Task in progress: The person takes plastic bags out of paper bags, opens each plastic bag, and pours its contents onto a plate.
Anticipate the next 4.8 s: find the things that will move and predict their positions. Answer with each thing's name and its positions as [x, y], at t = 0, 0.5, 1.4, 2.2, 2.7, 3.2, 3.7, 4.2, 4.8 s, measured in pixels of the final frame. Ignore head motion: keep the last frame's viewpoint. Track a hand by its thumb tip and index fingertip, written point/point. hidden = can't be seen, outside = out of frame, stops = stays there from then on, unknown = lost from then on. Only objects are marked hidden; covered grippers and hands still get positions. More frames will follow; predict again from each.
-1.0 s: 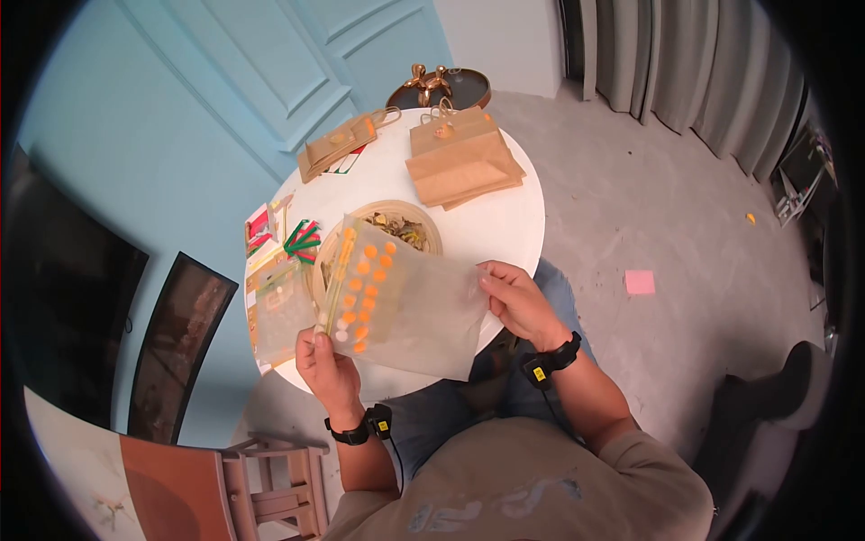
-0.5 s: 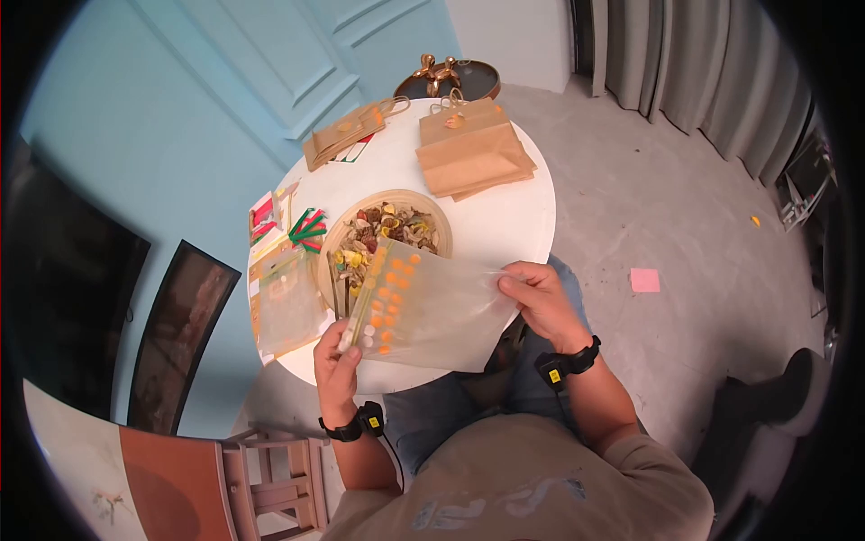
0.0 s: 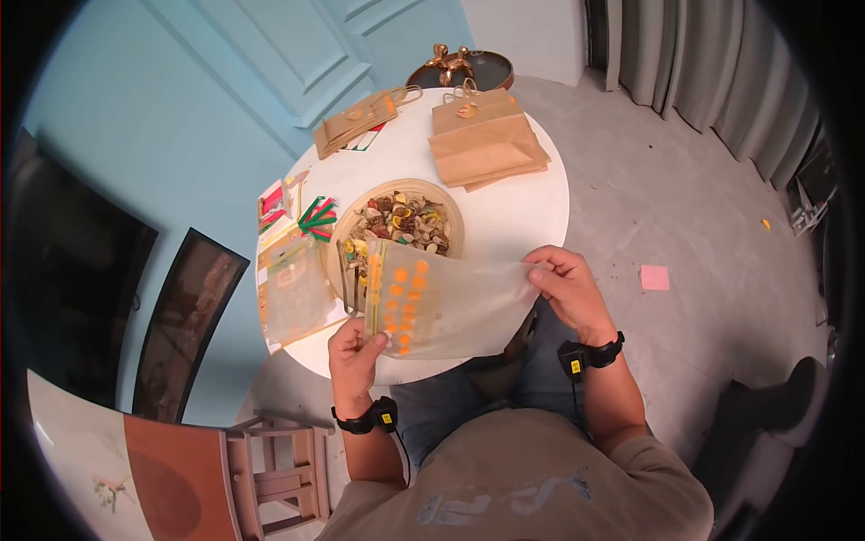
translucent zip bag with orange print: [446, 306] [461, 326] [449, 371] [407, 397] [404, 396] [411, 390] [436, 371] [458, 365] [470, 361]
left hand: [385, 340]/[382, 323] [394, 323]/[400, 319] [430, 362]/[424, 360] [388, 381]/[382, 378] [385, 383]/[377, 381] [386, 385]/[380, 382] [412, 375]/[401, 372] [430, 367]/[424, 365] [438, 363]/[430, 362]
right hand: [531, 273]/[522, 266] [535, 271]/[532, 270] [462, 344]/[451, 323] [395, 374]/[396, 364] [393, 374]/[396, 365] [407, 364]/[409, 353] [436, 352]/[441, 340] [461, 349]/[462, 335] [471, 342]/[472, 325]

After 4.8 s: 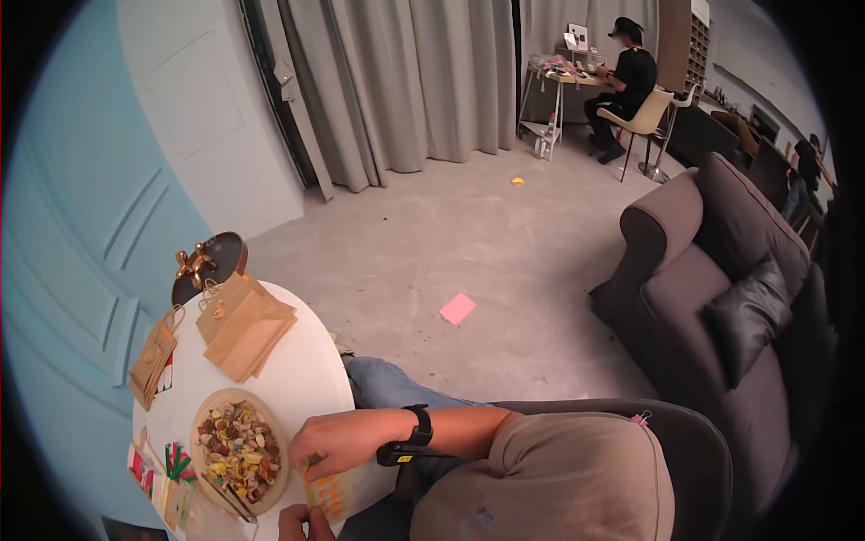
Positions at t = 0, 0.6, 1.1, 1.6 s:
translucent zip bag with orange print: [331, 492] [324, 489] [318, 490] [313, 487]
right hand: [314, 480]/[308, 470] [311, 472]/[305, 464] [307, 476]/[300, 469] [291, 462]/[269, 449]

